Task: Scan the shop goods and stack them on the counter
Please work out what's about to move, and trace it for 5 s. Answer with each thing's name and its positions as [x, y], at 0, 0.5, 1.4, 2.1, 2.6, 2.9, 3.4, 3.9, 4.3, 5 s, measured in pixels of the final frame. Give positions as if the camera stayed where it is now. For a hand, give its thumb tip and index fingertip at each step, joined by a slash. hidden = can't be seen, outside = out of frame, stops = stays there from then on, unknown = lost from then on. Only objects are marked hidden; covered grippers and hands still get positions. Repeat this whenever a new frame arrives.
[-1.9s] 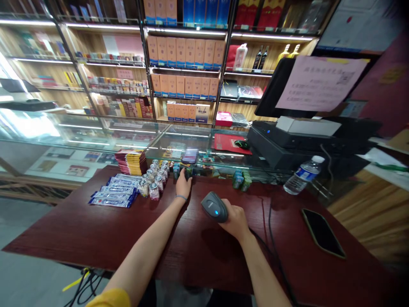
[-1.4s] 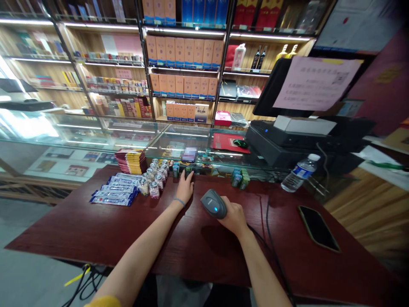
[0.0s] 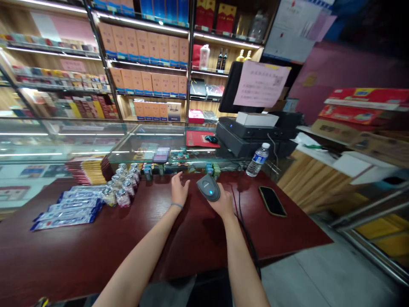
gray barcode scanner: [208, 188] [229, 183] [203, 190] [183, 206] [185, 204] [185, 203] [187, 202] [214, 184] [224, 183] [203, 188]
blue mint tin: [210, 171] [211, 172] [162, 182] [153, 183] [146, 176] stops
blue mint tin: [210, 166] [210, 166] [210, 166] [210, 166] [210, 166] [210, 166] [210, 166] [210, 166] [209, 168] [170, 181]
left hand: [188, 181]/[182, 172] [209, 181]/[210, 167] [160, 178]/[159, 173] [150, 178]/[152, 175] [148, 179]/[144, 172] [148, 177]/[143, 170] [150, 177]/[142, 167] [196, 177]/[195, 166] [209, 173]/[209, 164] [167, 176]/[167, 171]
right hand: [208, 194]/[212, 187] [227, 189]/[232, 184] [202, 197]/[205, 188] [189, 213]/[187, 203] [190, 210]/[188, 201] [190, 210]/[188, 200] [191, 207]/[190, 198] [214, 191]/[219, 186] [223, 189]/[228, 185] [205, 195]/[208, 185]

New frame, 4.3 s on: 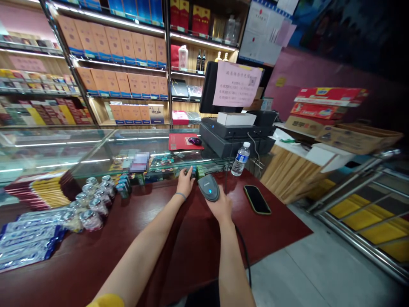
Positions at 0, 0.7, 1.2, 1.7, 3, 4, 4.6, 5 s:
gray barcode scanner: [208, 188] [187, 196] [161, 224] [165, 219] [179, 203] [206, 188] [192, 194] [157, 230]
blue mint tin: [194, 172] [150, 192] [131, 199] [124, 195] hidden [119, 196] stops
blue mint tin: hidden [190, 173] [190, 173] [190, 173] [190, 173] [194, 173] [159, 190] [121, 208]
left hand: [193, 178]/[193, 168] [145, 188]/[146, 181] [126, 195]/[130, 190] [121, 195]/[118, 188] [132, 197]/[129, 187] [194, 174]/[195, 170] [156, 189]/[155, 181] [117, 205]/[121, 194]
right hand: [207, 194]/[213, 189] [188, 204]/[191, 192] [169, 231]/[163, 217] [172, 225]/[167, 212] [182, 210]/[183, 200] [205, 193]/[210, 188] [191, 201]/[195, 193] [162, 234]/[158, 218]

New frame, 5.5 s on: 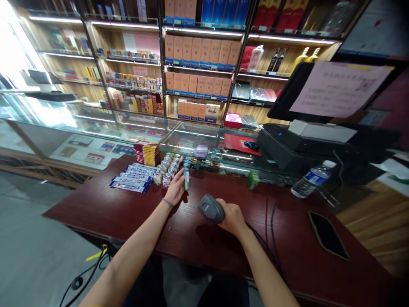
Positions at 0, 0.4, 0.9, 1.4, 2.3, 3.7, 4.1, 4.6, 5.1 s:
gray barcode scanner: [211, 209] [215, 207] [215, 205] [229, 198] [287, 215] [219, 212] [227, 206] [232, 205] [233, 205]
green mint tin: hidden [254, 182] [254, 182] [254, 182] [257, 181] [197, 181] [204, 178] [200, 167] [200, 167]
left hand: [185, 176]/[184, 169] [184, 179]/[185, 173] [183, 179]/[184, 171] [199, 181]/[200, 174] [253, 187]/[260, 180] [195, 175]/[197, 171] [204, 175]/[202, 168] [198, 169]/[200, 165] [198, 167]/[199, 165]
right hand: [216, 216]/[214, 203] [221, 213]/[218, 201] [220, 212]/[219, 200] [231, 205]/[233, 196] [288, 223]/[292, 214] [224, 218]/[223, 209] [231, 212]/[230, 202] [234, 210]/[235, 201] [235, 211]/[235, 201]

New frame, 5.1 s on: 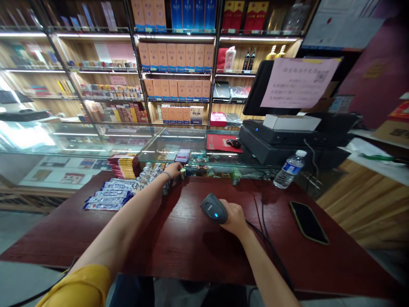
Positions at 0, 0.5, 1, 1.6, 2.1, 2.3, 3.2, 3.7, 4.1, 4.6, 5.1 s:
gray barcode scanner: [214, 209] [214, 208] [214, 208] [225, 200] [255, 192] [259, 192] [256, 192] [213, 209] [209, 216] [215, 209] [216, 207]
green mint tin: [236, 177] [236, 177] [236, 177] [236, 177] [236, 177] [236, 177] [229, 181] [182, 188] [181, 187] [183, 181] [182, 175]
left hand: [181, 173]/[182, 170] [179, 173]/[181, 169] [178, 171]/[182, 167] [187, 165]/[188, 160] [227, 185]/[226, 178] [234, 188]/[232, 174] [227, 180]/[227, 176] [180, 182]/[181, 176] [179, 181]/[180, 175] [184, 183]/[182, 178] [179, 175]/[184, 172]
right hand: [217, 215]/[216, 204] [217, 215]/[216, 205] [217, 214]/[216, 204] [227, 207]/[228, 198] [253, 199]/[258, 193] [257, 199]/[263, 195] [254, 198]/[261, 193] [220, 216]/[218, 202] [216, 223]/[213, 212] [220, 214]/[218, 203] [220, 214]/[219, 202]

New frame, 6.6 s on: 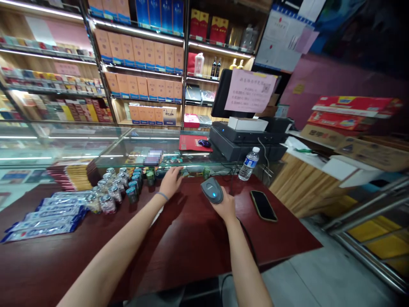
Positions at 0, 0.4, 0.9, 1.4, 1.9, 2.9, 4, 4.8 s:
gray barcode scanner: [212, 190] [222, 188] [221, 188] [203, 194] [176, 223] [182, 212] [196, 198] [223, 186]
green mint tin: [206, 173] [206, 173] [206, 178] [163, 191] [146, 196] [150, 183] hidden [149, 181]
left hand: [183, 177]/[185, 168] [206, 180]/[207, 168] [206, 179]/[209, 176] [161, 185]/[163, 179] [145, 191]/[148, 186] [151, 184]/[149, 178] [158, 184]/[154, 174] [208, 174]/[201, 168]
right hand: [211, 197]/[215, 190] [221, 193]/[225, 188] [220, 194]/[225, 189] [203, 202]/[207, 189] [182, 229]/[179, 218] [188, 219]/[184, 207] [199, 204]/[199, 197] [222, 193]/[226, 187]

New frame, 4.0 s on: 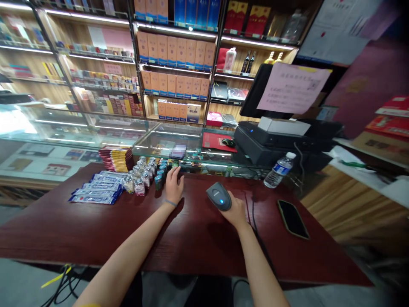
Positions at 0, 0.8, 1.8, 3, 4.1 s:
gray barcode scanner: [219, 196] [248, 189] [225, 194] [202, 211] [202, 210]
green mint tin: [228, 171] [224, 171] [181, 178] [172, 179] [172, 178]
left hand: [183, 177]/[180, 167] [231, 174]/[223, 167] [180, 177]/[182, 177] [174, 182]/[171, 176] [173, 186]/[170, 177]
right hand: [220, 203]/[222, 196] [246, 196]/[251, 191] [222, 202]/[227, 193] [207, 219]/[204, 206] [207, 218]/[204, 205]

